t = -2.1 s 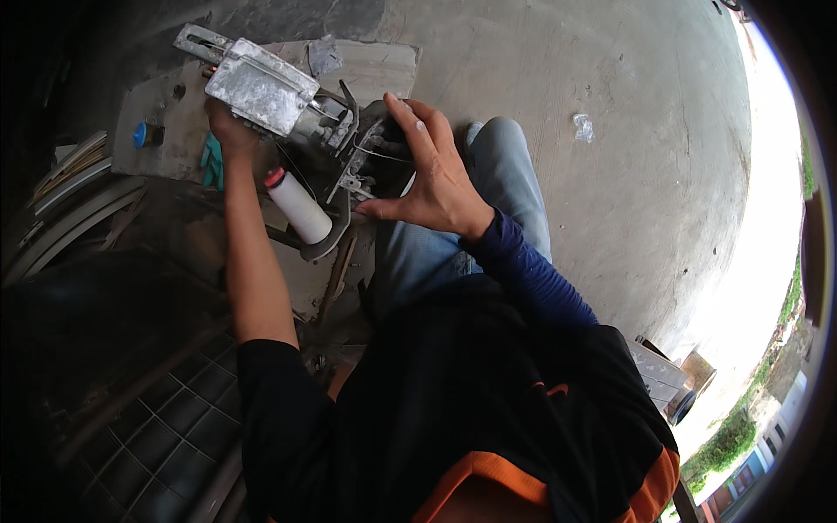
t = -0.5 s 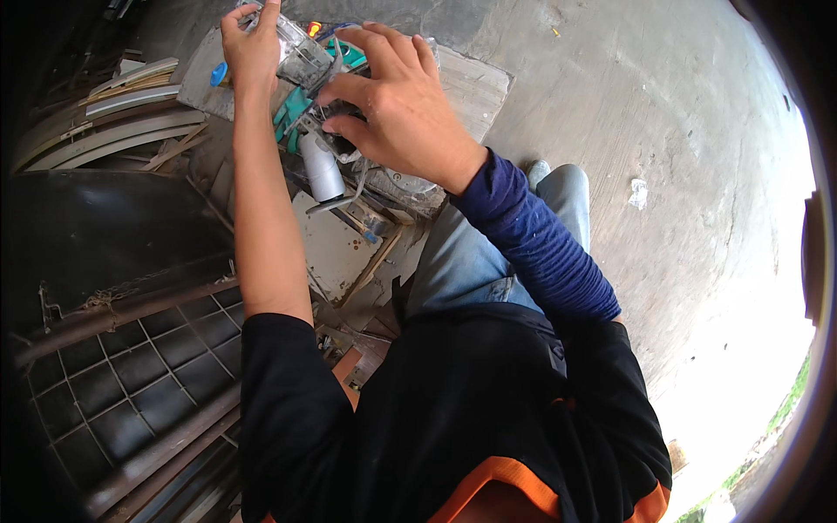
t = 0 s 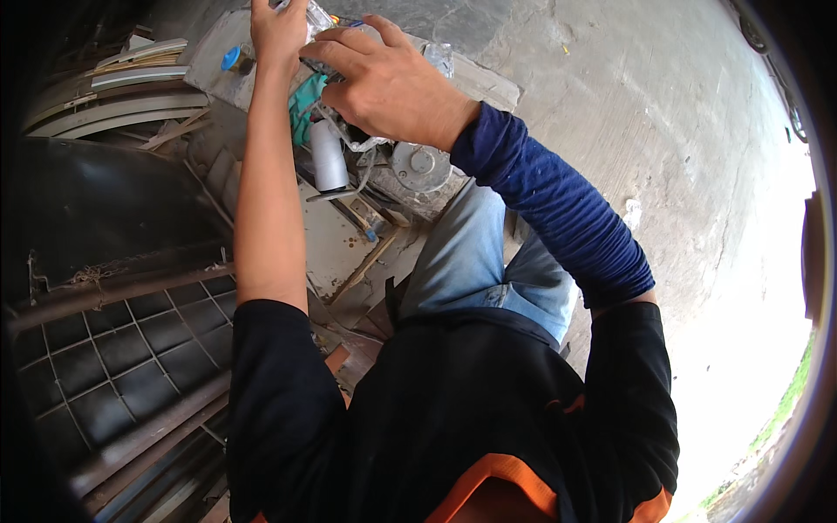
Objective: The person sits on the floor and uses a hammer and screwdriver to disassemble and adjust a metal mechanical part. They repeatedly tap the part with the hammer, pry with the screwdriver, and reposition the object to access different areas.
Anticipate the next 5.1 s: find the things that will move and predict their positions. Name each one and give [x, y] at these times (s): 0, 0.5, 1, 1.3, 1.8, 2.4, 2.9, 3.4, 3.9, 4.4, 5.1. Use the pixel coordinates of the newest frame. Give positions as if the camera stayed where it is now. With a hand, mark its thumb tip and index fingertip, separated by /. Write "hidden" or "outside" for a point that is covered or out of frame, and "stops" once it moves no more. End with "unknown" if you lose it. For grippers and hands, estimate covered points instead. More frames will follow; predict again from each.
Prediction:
gray metal bag-sewing machine with white thread spool: [335, 120] [346, 111] [337, 100] [341, 103] [342, 104] [356, 113] [354, 115] [361, 109] [357, 75] [326, 77] [323, 69]
right hand: [344, 102]/[335, 96] [346, 88]/[346, 78] [350, 107]/[355, 97] [353, 117]/[353, 96] [349, 95]/[349, 87] [344, 93]/[327, 90] [325, 90]/[310, 67] [337, 91]/[321, 69] [368, 59]/[369, 40] [360, 56]/[361, 47] [330, 93]/[332, 87]

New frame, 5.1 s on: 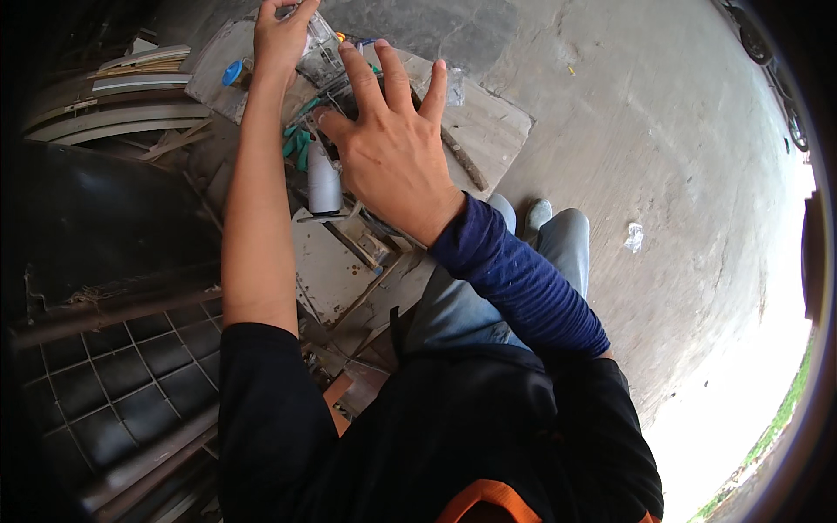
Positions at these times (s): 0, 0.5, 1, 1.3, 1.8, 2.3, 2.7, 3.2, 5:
gray metal bag-sewing machine with white thread spool: [330, 97] [361, 123] [343, 115] [367, 121] [372, 122] [343, 132] [369, 139] [370, 134] [340, 123]
left hand: outside/[296, 3] outside/[300, 3] outside/[303, 3] outside/[302, 3] outside/[301, 4] outside/[302, 3] outside/[306, 3] outside/[305, 4] [304, 123]/[290, 110]
right hand: [341, 135]/[342, 128] [402, 83]/[406, 75] [354, 121]/[362, 111] [394, 83]/[393, 78] [445, 45]/[437, 50] [354, 116]/[346, 111] [347, 111]/[337, 111] [341, 100]/[327, 91] [380, 77]/[382, 72]

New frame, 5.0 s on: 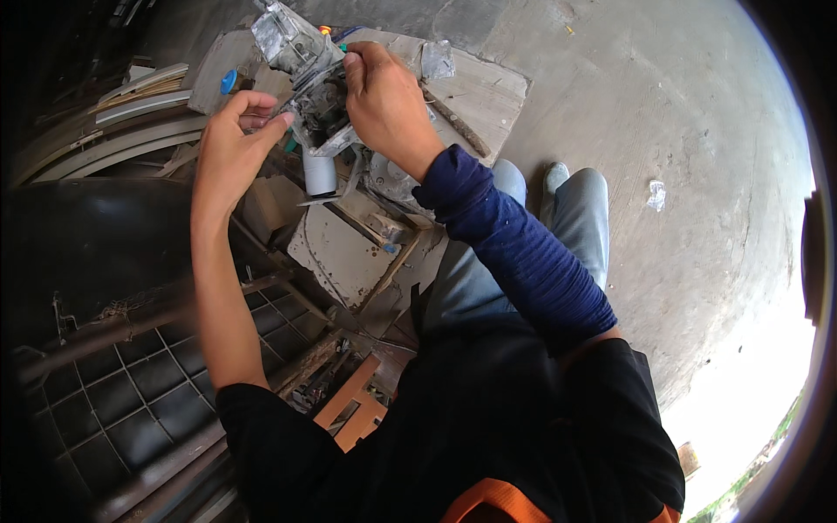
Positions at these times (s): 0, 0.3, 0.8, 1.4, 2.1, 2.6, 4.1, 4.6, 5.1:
gray metal bag-sewing machine with white thread spool: [324, 110] [317, 101] [301, 107] [302, 100] [302, 98] hidden [295, 85] [294, 86] [310, 79]
left hand: [290, 116]/[277, 106] [295, 101]/[284, 104] [263, 88]/[252, 89] [268, 111]/[281, 101] [262, 96]/[272, 91] [271, 93]/[267, 90] [268, 80]/[267, 76] [262, 86]/[261, 89] [277, 101]/[288, 97]
right hand: [352, 60]/[356, 55] [341, 59]/[347, 58] [324, 58]/[336, 55] stops

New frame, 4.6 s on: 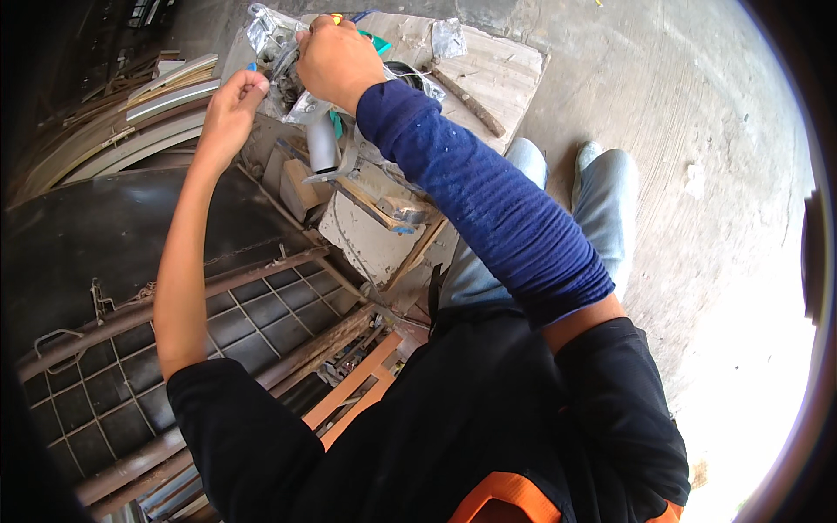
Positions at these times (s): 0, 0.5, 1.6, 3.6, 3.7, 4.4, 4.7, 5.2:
gray metal bag-sewing machine with white thread spool: [290, 81] [309, 72] [310, 78] [324, 103] [323, 103] [314, 74] [309, 78] [314, 63]
screwdriver with red and yellow handle: [337, 20] [337, 20] [337, 20] hidden [338, 30] [299, 35] [287, 81] [283, 88]
left hand: [262, 84]/[263, 86] [282, 95]/[294, 89] [269, 102]/[279, 95] [265, 131]/[281, 124] [265, 130]/[282, 125] [271, 102]/[280, 95] stops
right hand: [302, 38]/[320, 38] [306, 27]/[318, 26] [302, 32]/[311, 34] [343, 35]/[338, 34] [343, 37]/[342, 35] [314, 41]/[308, 26] [299, 87]/[299, 71] [290, 101]/[311, 90]

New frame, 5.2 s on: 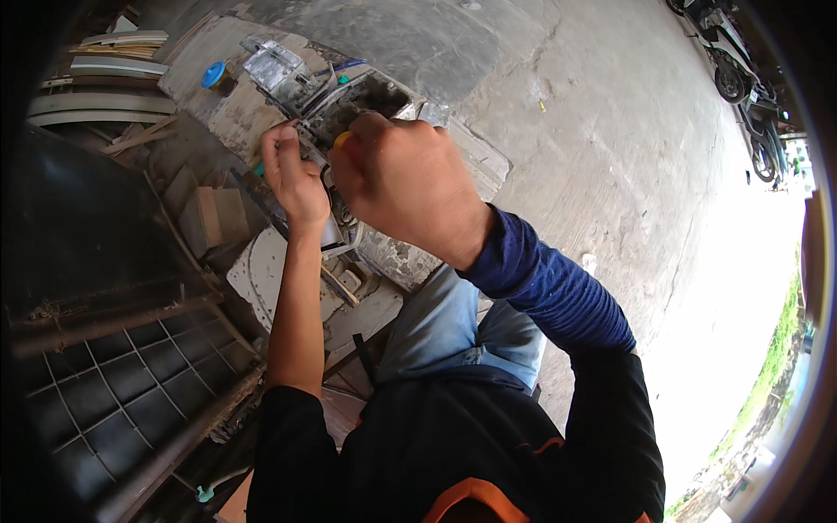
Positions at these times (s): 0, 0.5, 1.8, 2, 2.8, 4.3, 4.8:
gray metal bag-sewing machine with white thread spool: [343, 112] [337, 112] [341, 113] [339, 111] [343, 114] [343, 131] [346, 137]
screwdriver with red and yellow handle: [344, 140] [347, 141] [334, 149] [329, 149] [333, 150] [429, 170] [419, 160]
right hand: [343, 158]/[368, 155] [348, 159]/[365, 148] [326, 167]/[355, 164] [328, 167]/[354, 164] [327, 167]/[354, 164] [425, 189]/[419, 158] [417, 182]/[406, 155]

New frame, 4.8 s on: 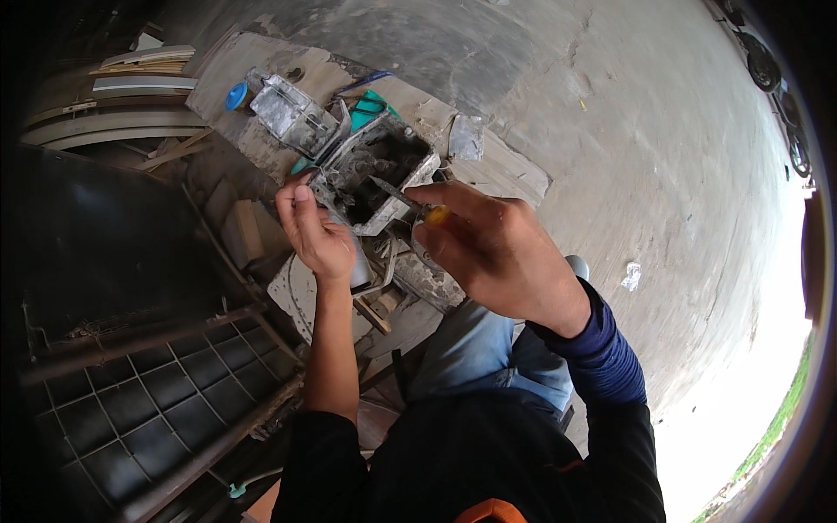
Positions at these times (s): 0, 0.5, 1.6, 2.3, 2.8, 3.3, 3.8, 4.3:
gray metal bag-sewing machine with white thread spool: [366, 173] [355, 173] [342, 171] [333, 163] [353, 152] [345, 153] [345, 141] [336, 146]
screwdriver with red and yellow handle: [435, 214] [384, 187] [370, 176] [358, 172] [365, 176] [373, 179] hidden hidden
left hand: [295, 186]/[308, 175] [303, 186]/[314, 172] [294, 181]/[308, 171] [294, 178]/[308, 168] [298, 172]/[314, 163] stops
right hand: [435, 237]/[424, 205] [406, 198]/[390, 186] [382, 184]/[368, 174] [361, 186]/[367, 176] [351, 201]/[356, 199] [352, 207]/[368, 202] [349, 204]/[359, 201] [346, 202]/[363, 198]

